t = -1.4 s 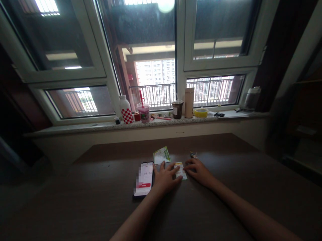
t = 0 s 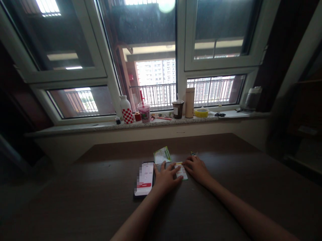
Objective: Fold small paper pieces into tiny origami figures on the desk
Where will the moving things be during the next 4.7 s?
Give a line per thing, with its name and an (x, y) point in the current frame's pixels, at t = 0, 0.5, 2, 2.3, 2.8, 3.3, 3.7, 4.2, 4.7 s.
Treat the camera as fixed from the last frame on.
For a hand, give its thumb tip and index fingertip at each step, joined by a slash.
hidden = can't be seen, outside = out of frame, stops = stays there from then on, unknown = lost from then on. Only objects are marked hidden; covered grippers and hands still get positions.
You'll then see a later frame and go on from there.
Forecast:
right hand: (185, 166)/(183, 164) (184, 169)/(183, 165) (187, 172)/(185, 171) (186, 168)/(183, 167) (185, 166)/(182, 163) (185, 166)/(182, 163) (184, 168)/(182, 163) (187, 177)/(182, 166) (187, 180)/(183, 166)

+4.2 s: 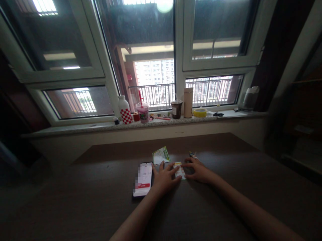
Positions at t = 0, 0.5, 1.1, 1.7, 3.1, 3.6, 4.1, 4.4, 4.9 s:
right hand: (186, 177)/(181, 166) (186, 180)/(182, 166) (185, 170)/(182, 170) (184, 167)/(180, 163) (183, 172)/(181, 164) (186, 179)/(181, 164) (186, 179)/(182, 166) (186, 171)/(184, 172) (185, 169)/(182, 168)

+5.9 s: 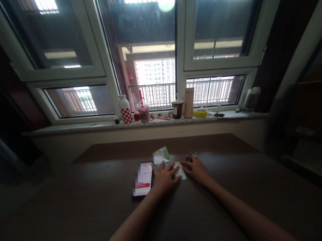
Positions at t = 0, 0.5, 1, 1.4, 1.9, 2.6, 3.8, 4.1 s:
right hand: (183, 168)/(181, 163) (184, 173)/(181, 165) (187, 179)/(182, 167) (186, 176)/(182, 173) (186, 175)/(181, 173) (181, 175)/(182, 177) (187, 169)/(189, 169) (187, 171)/(181, 168)

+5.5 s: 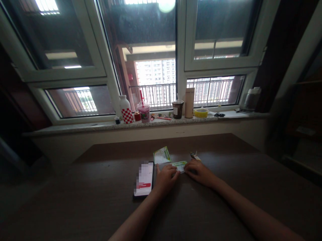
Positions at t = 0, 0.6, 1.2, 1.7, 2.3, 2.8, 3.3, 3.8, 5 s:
left hand: (179, 172)/(180, 174) (175, 171)/(177, 159) (176, 171)/(178, 169) (176, 170)/(179, 171) (181, 177)/(185, 176) (180, 175)/(183, 176) (178, 174)/(180, 171) stops
right hand: (187, 172)/(185, 174) (188, 167)/(184, 162) (187, 169)/(182, 166) (187, 170)/(182, 169) (186, 170)/(182, 168) (186, 171)/(181, 167) (186, 171)/(181, 166) (186, 171)/(180, 168) (186, 172)/(180, 169)

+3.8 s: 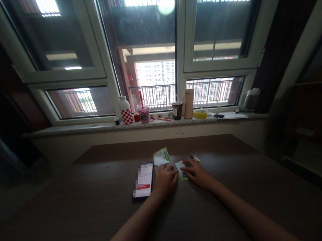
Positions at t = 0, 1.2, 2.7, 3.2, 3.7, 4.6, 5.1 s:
right hand: (186, 172)/(180, 169) (186, 173)/(179, 170) (185, 174)/(179, 169) (185, 175)/(179, 172) (185, 174)/(179, 172) (184, 166)/(181, 167) (184, 165)/(183, 165)

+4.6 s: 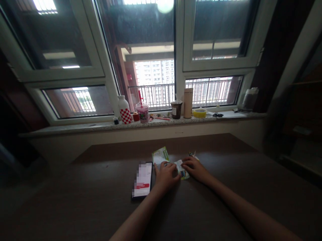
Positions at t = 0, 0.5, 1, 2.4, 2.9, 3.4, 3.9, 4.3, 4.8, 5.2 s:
right hand: (183, 165)/(180, 166) (183, 164)/(182, 165) (184, 167)/(182, 166) (189, 179)/(182, 166) (188, 170)/(186, 171) (186, 168)/(183, 168) (185, 167)/(182, 163) (185, 167)/(182, 161) (186, 166)/(182, 163) (184, 166)/(183, 164)

